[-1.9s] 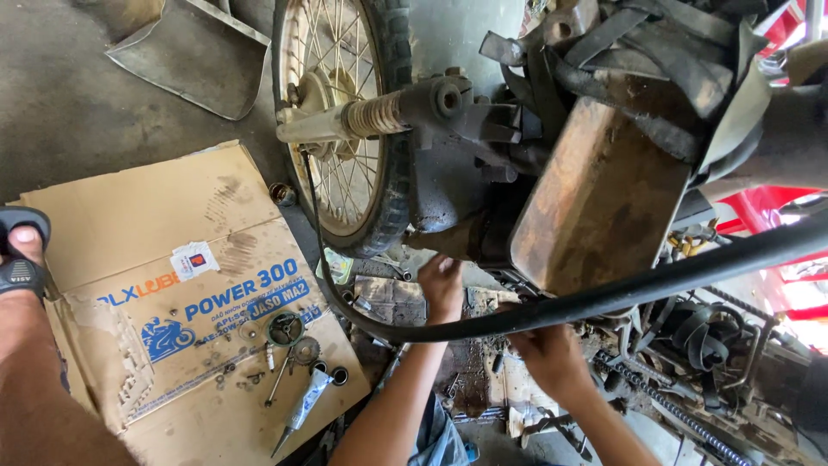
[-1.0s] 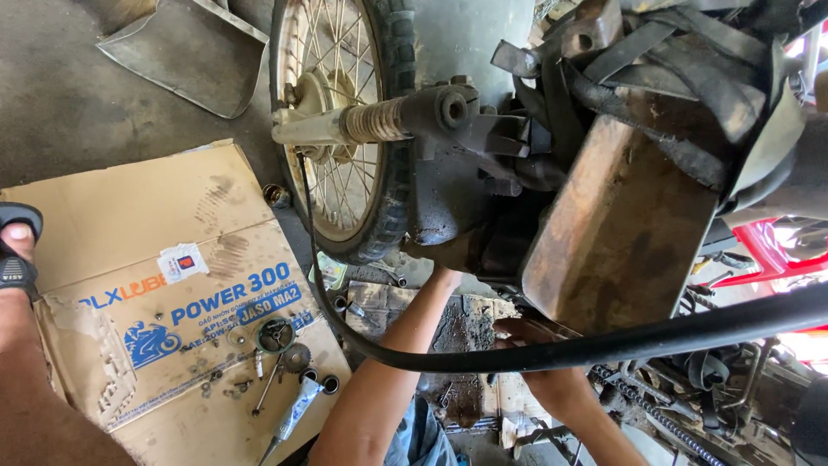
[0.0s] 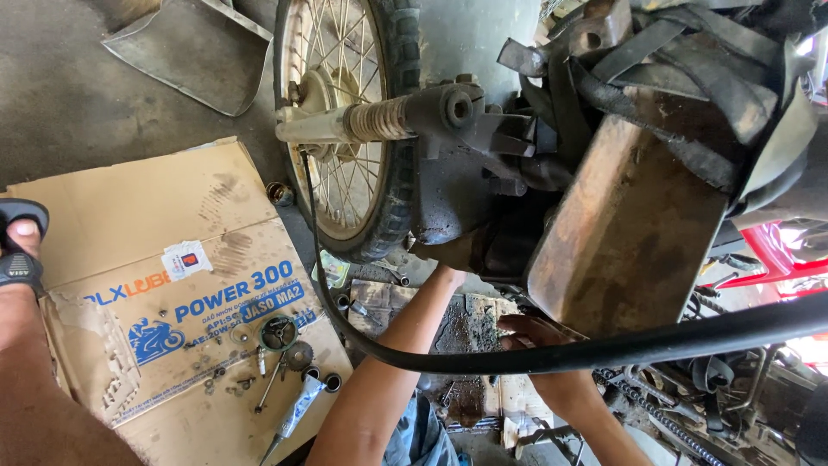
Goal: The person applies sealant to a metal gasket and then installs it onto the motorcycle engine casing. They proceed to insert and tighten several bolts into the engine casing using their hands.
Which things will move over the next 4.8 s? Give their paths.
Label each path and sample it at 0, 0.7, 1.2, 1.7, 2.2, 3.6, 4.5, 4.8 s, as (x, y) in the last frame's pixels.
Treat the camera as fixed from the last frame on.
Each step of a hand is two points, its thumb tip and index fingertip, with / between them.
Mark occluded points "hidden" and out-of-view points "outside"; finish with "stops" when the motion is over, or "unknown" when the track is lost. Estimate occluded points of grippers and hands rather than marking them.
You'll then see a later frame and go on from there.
left hand: (468, 220)/(489, 217) (471, 226)/(468, 219) (432, 323)/(429, 315) (222, 364)/(222, 354) (234, 370)/(229, 364) (221, 357)/(220, 352) (434, 302)/(438, 299) (472, 275)/(473, 279)
right hand: (505, 344)/(499, 328) (517, 362)/(505, 336) (465, 384)/(464, 361) (309, 371)/(307, 363) (270, 388)/(262, 377) (268, 368)/(264, 361) (487, 379)/(488, 377) (529, 410)/(524, 394)

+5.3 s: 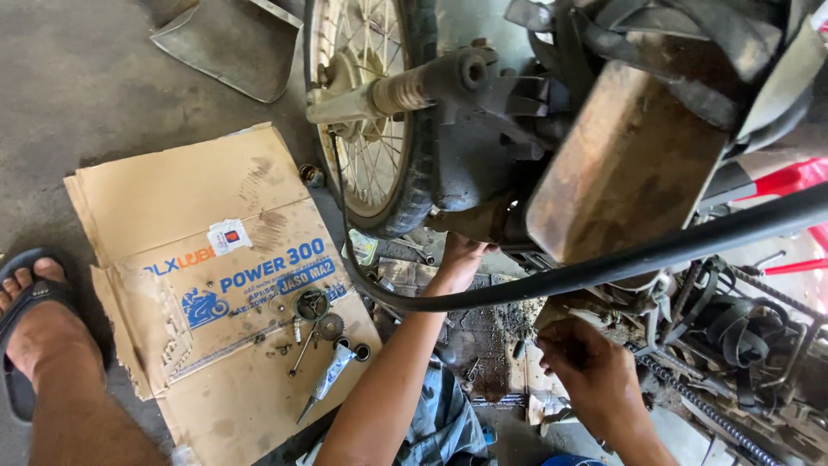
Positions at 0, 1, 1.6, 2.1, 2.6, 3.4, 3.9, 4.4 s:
left hand: (492, 230)/(493, 226) (496, 217)/(497, 222) (499, 212)/(500, 214) (499, 215)/(503, 212) (486, 235)/(483, 232) (431, 297)/(432, 288) (250, 334)/(249, 326) (263, 325)/(262, 321)
right hand: (545, 352)/(546, 338) (540, 351)/(538, 334) (534, 349)/(534, 334) (530, 347)/(531, 333) (530, 335)/(527, 323) (502, 325)/(509, 313) (463, 338)/(459, 321) (457, 337)/(455, 321)

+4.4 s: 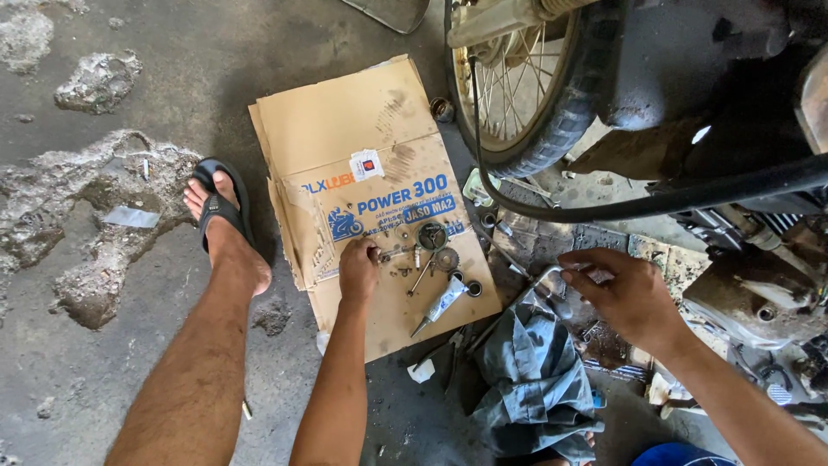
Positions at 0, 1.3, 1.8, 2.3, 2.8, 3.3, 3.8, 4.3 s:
small metal nut: (404, 272) (407, 283) (464, 296) (621, 332) (638, 317) (659, 284) hidden hidden
left hand: (374, 249)/(374, 246) (398, 284)/(402, 273) (441, 276)/(437, 272) (567, 302)/(558, 292) (585, 294)/(583, 283) (623, 275)/(624, 278) (615, 171)/(618, 181) (622, 160)/(622, 165)
right hand: (566, 274)/(565, 260) (570, 288)/(567, 268) (564, 297)/(557, 279) (583, 310)/(574, 296) (596, 299)/(583, 285) (645, 284)/(640, 280) (656, 267)/(654, 257) (665, 274)/(669, 261)

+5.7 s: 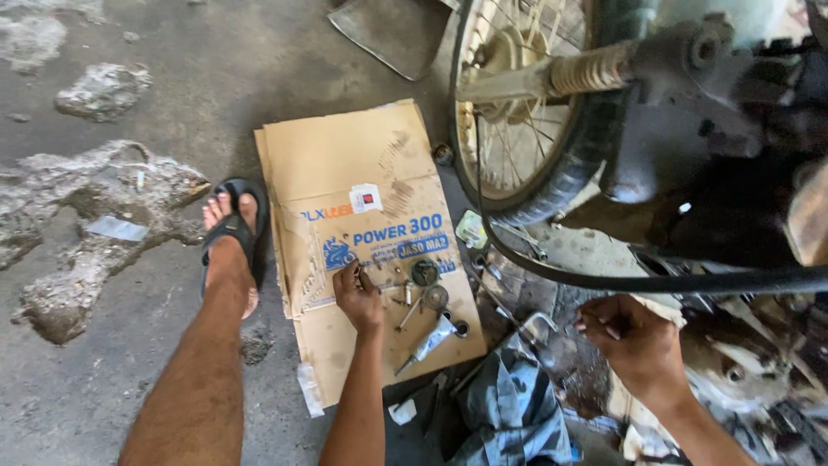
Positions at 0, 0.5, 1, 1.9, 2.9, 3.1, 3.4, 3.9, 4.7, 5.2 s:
left hand: (359, 271)/(356, 261) (361, 239)/(356, 227) (520, 282)/(522, 278) (631, 226)/(632, 228) (639, 217)/(631, 211) (629, 234)/(626, 239) (632, 227)/(631, 221) (636, 215)/(623, 206) (643, 218)/(629, 207) (640, 217)/(628, 212)
right hand: (588, 321)/(589, 310) (573, 324)/(565, 311) (590, 323)/(588, 313) (664, 307)/(664, 303) (661, 309)/(667, 302) (660, 309)/(667, 301) (658, 306)/(663, 301) stops

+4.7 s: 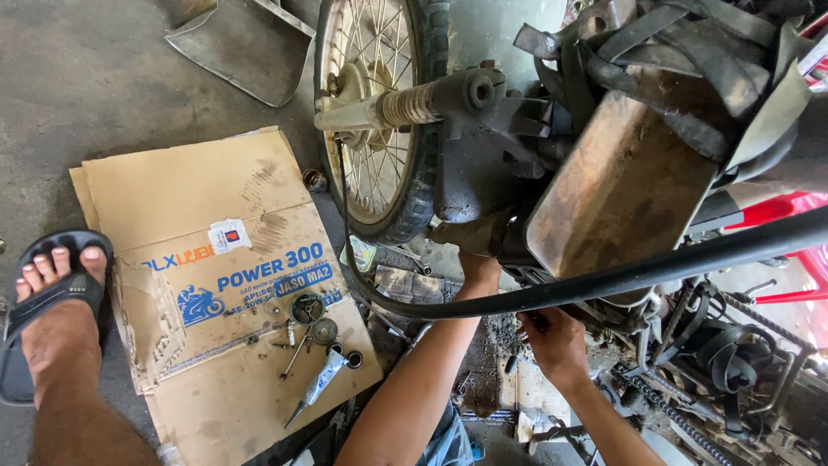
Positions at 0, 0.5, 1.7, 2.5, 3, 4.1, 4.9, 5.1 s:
small silver bolt: hidden hidden (496, 334) (495, 337) (517, 342) stops
left hand: (506, 231)/(495, 221) (502, 232)/(493, 226) (368, 305)/(365, 295) (411, 290)/(409, 283) (497, 224)/(490, 218) (478, 237)/(479, 246) (489, 231)/(485, 232) (484, 237)/(481, 235)
right hand: (521, 313)/(522, 306) (525, 315)/(526, 308) (498, 318)/(496, 312) (484, 343)/(485, 344) (501, 345)/(502, 345) (502, 343)/(502, 341) stops

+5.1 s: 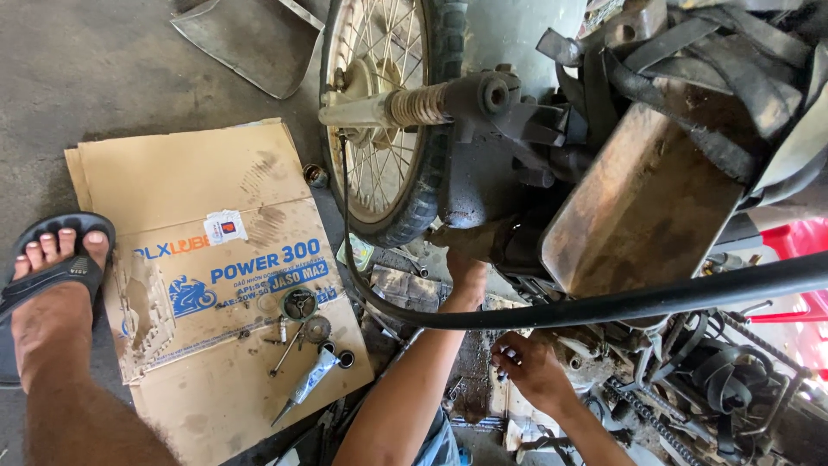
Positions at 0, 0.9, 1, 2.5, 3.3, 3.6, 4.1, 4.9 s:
left hand: (484, 248)/(480, 246) (485, 239)/(475, 237) (486, 238)/(477, 239) (476, 213)/(495, 200) (483, 213)/(503, 201) (501, 198)/(519, 189) (502, 240)/(504, 231) (494, 325)/(497, 318)
right hand: (496, 354)/(497, 352) (494, 355)/(494, 347) (495, 356)/(495, 348) (496, 353)/(496, 348) (495, 352)/(495, 347) (499, 350)/(499, 345) (511, 330)/(510, 327) (508, 322)/(506, 321)

